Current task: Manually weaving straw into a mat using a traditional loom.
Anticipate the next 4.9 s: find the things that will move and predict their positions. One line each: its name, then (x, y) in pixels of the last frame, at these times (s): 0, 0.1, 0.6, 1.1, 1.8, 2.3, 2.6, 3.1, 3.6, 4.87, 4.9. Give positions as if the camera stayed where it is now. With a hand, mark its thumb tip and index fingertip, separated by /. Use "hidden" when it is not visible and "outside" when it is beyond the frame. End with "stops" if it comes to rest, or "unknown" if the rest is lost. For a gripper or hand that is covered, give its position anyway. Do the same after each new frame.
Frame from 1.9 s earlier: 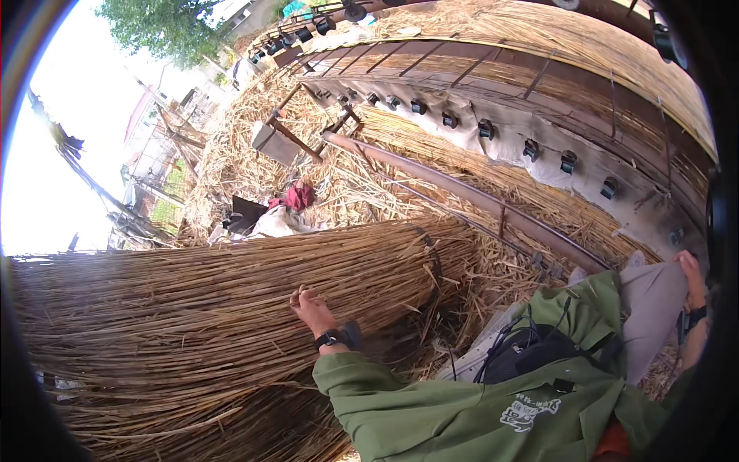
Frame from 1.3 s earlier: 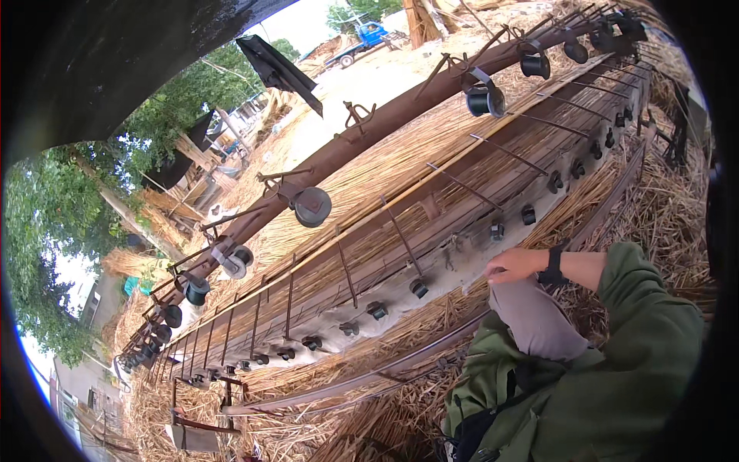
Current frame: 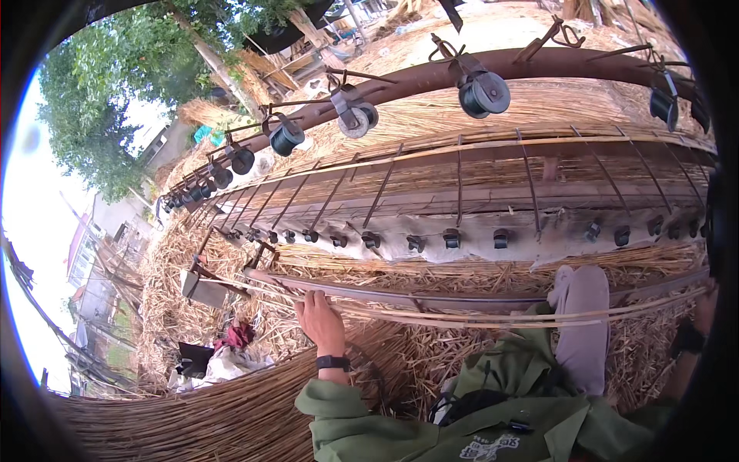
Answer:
small bunch of reed stalks: (485, 321) (497, 289) (468, 241) (484, 245) (495, 243) (490, 260) (560, 155) (543, 132) hidden hidden hidden
left hand: (336, 301)/(335, 292) (358, 288)/(358, 278) (376, 237)/(376, 225) (430, 245)/(431, 233) (472, 247)/(474, 232) (450, 260)/(451, 252) (441, 172)/(437, 164) (463, 150)/(448, 130) (564, 356)/(566, 345) (436, 324)/(439, 323) (426, 331)/(429, 331)
right hand: (706, 263)/(703, 263) (690, 261)/(686, 258) (608, 257)/(594, 252) (631, 252)/(615, 248) (601, 233)/(579, 230) (493, 269)/(481, 257) (565, 297)/(560, 291) (558, 319)/(559, 313) (589, 321)/(587, 311) (585, 277)/(579, 279) (584, 277)/(578, 279)

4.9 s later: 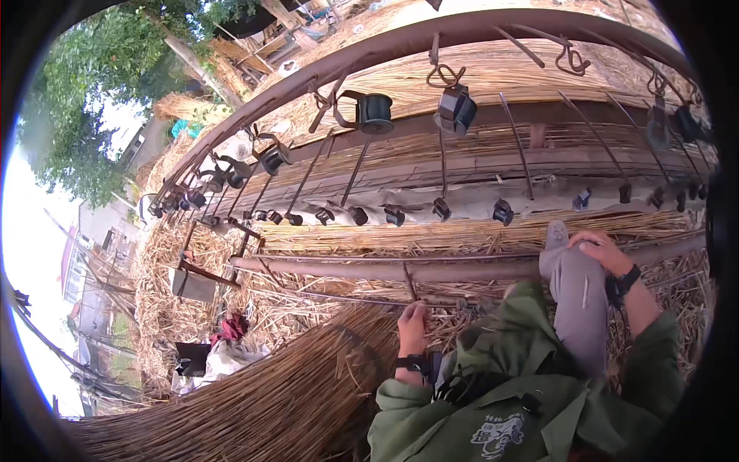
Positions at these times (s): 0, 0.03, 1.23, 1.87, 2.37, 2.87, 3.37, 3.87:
small bunch of reed stalks: hidden hidden hidden hidden hidden (191, 127) (645, 279) (485, 259)
left hand: (428, 301)/(431, 300) (418, 309)/(421, 309) (258, 414)/(262, 416) (274, 419)/(277, 418) (187, 440)/(197, 431) (344, 280)/(349, 270) (591, 288)/(598, 273) (306, 249)/(303, 239)
right hand: (581, 248)/(574, 249) (581, 248)/(574, 249) (630, 216)/(626, 222) (631, 226)/(625, 233) (606, 230)/(600, 238) (558, 249)/(557, 236) (702, 267)/(698, 251) (692, 254)/(689, 243)

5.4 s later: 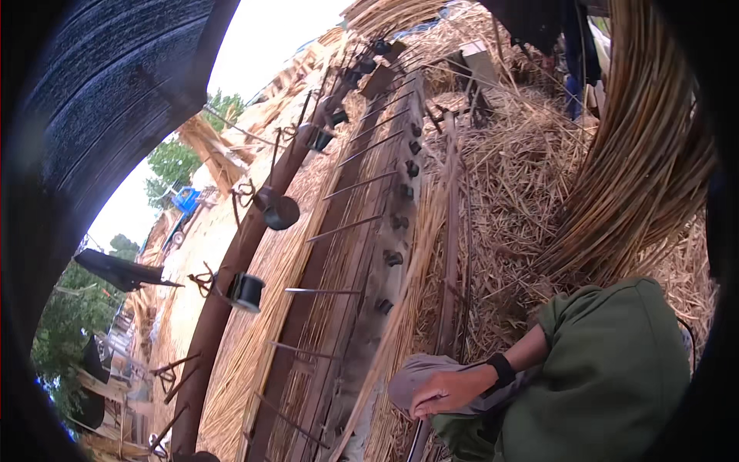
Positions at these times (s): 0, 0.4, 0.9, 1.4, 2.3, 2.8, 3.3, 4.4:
small bunch of reed stalks: (372, 375) (274, 318) hidden hidden hidden hidden hidden hidden
single reed stalk: hidden hidden hidden hidden outside (439, 384) (351, 299) (248, 409)
left hand: outside (250, 416)/(237, 410) (299, 422)/(287, 417) (287, 422)/(300, 427) outside outside outside (360, 427)/(357, 422)
right hand: (421, 412)/(417, 416) (460, 383)/(453, 383) (629, 213)/(642, 219) (626, 179)/(624, 183) (435, 456)/(433, 444) (437, 386)/(428, 383) (364, 339)/(352, 328) (422, 391)/(401, 386)

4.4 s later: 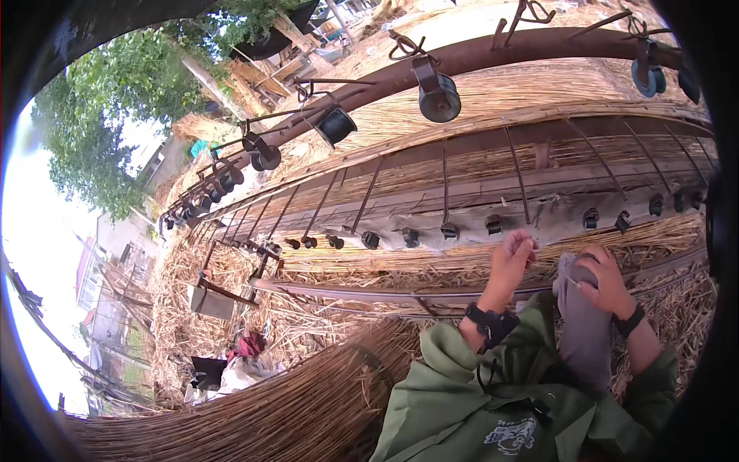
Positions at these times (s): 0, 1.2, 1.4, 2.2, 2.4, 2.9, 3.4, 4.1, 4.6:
single yellow reed stalk: hidden hidden hidden hidden hidden hidden (617, 286) (666, 244) (636, 183)
left hand: (529, 242)/(530, 236) (542, 331)/(545, 323) (539, 334)/(542, 327) (515, 267)/(513, 267) (567, 250)/(561, 240) (579, 274)/(574, 264) (613, 273)/(611, 233) (347, 259)/(354, 263) (402, 250)/(409, 244)
right hand: (582, 290)/(583, 267) (574, 288)/(574, 266) (584, 291)/(585, 268) (589, 311)/(594, 294) (636, 376)/(638, 374) unknown

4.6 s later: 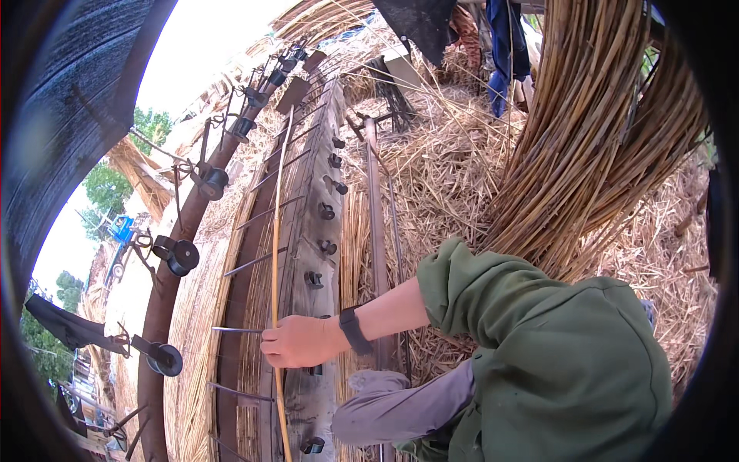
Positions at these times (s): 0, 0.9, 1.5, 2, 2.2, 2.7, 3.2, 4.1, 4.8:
single yellow reed stalk: (276, 341) outside (211, 446) hidden hidden hidden hidden hidden hidden
left hand: outside outside (334, 454)/(337, 451) (399, 427)/(397, 420) (394, 437)/(398, 430) (402, 415)/(406, 413) (414, 432)/(414, 428) outside outside
right hand: (287, 357)/(282, 354) (379, 401)/(365, 407) (361, 419)/(347, 416) (356, 399)/(346, 396) (357, 400)/(347, 397) (349, 410)/(347, 408) (349, 409)/(348, 407) (349, 425)/(347, 419) (349, 425)/(346, 422)

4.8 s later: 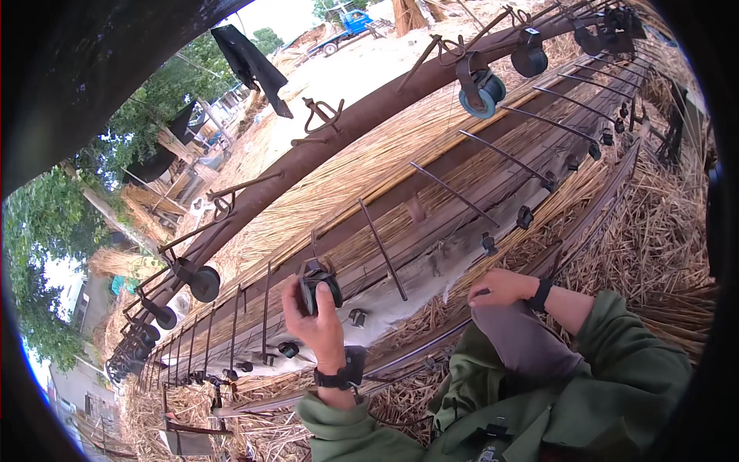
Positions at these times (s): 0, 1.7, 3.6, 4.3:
twine spool in metal bracket: (320, 289) (324, 310) hidden hidden
left hand: (320, 289)/(300, 280) (287, 313)/(308, 281) (262, 254)/(266, 227) (236, 241)/(245, 222)
right hand: (474, 305)/(471, 300) (472, 303)/(470, 300) (455, 294)/(459, 294) (453, 296)/(456, 295)

